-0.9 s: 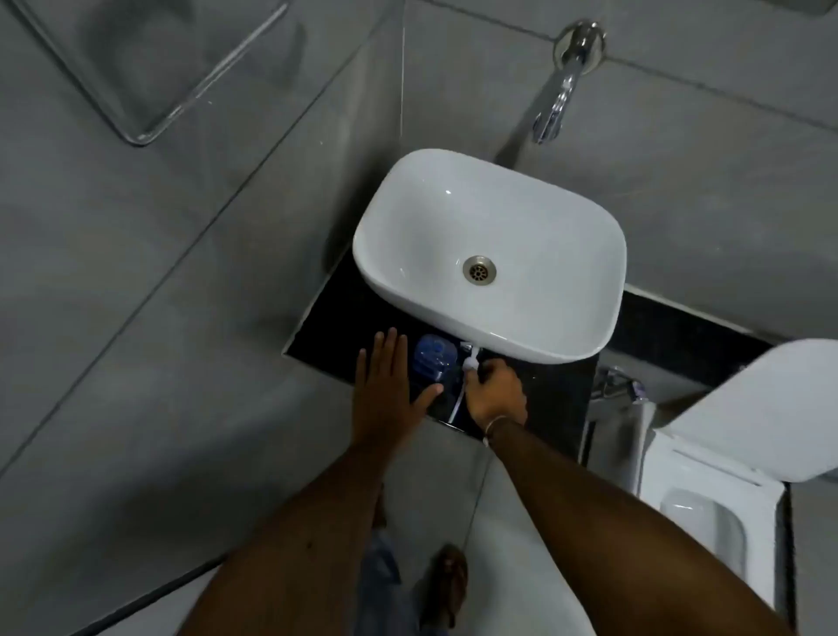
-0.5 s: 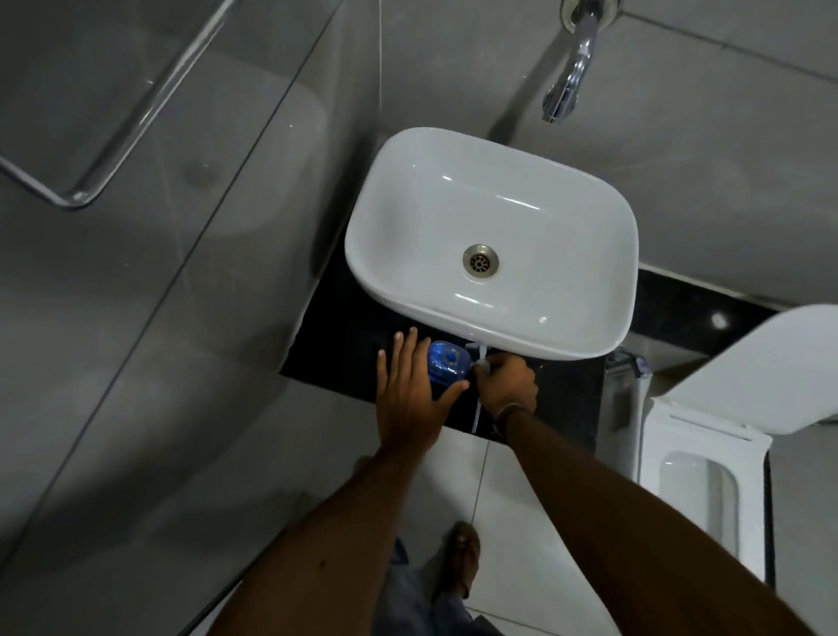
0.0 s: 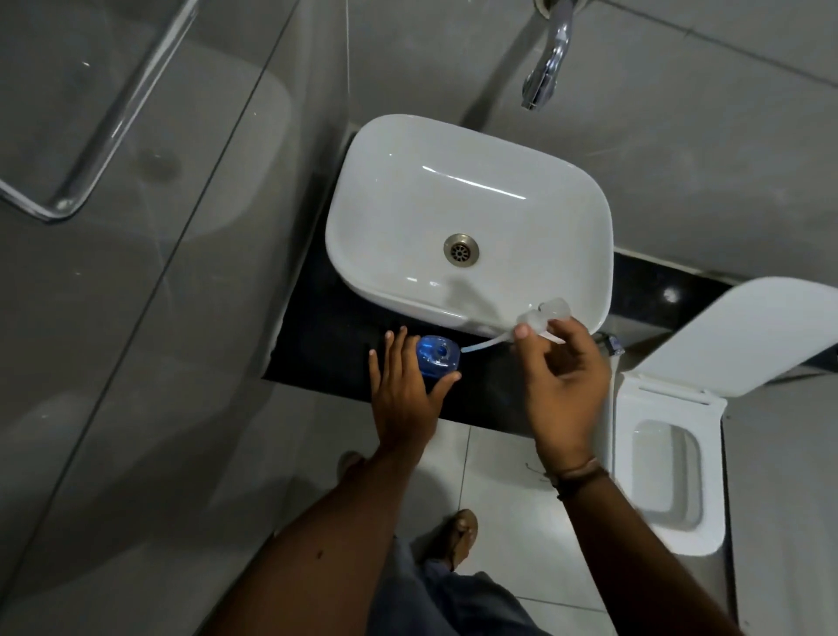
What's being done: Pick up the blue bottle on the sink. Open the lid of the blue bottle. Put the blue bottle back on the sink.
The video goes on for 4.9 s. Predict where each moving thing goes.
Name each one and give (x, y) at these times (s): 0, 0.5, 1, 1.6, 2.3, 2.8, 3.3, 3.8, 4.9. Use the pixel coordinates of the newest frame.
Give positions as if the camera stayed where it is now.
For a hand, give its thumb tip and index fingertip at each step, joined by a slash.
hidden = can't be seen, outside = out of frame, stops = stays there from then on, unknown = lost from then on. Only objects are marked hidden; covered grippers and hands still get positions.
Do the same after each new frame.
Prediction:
blue soap bottle: (439, 355) (438, 356) (432, 356) (434, 355) (434, 352) (434, 352) (435, 353) (433, 357) (334, 328)
white pump lid with tube: (540, 321) (476, 326) (447, 347) (447, 350) (444, 346) (445, 346) (444, 346) (445, 350) (337, 317)
left hand: (455, 371)/(409, 338) (456, 369)/(411, 338) (448, 369)/(412, 340) (431, 361)/(411, 342) (447, 367)/(413, 339) (446, 363)/(415, 343) (442, 364)/(413, 340) (442, 369)/(413, 338) (350, 339)/(313, 309)
right hand: (526, 332)/(537, 321) (466, 340)/(474, 314) (442, 360)/(442, 342) (429, 379)/(447, 343) (422, 362)/(448, 332) (423, 352)/(451, 351) (426, 346)/(449, 346) (442, 366)/(446, 333) (355, 327)/(353, 316)

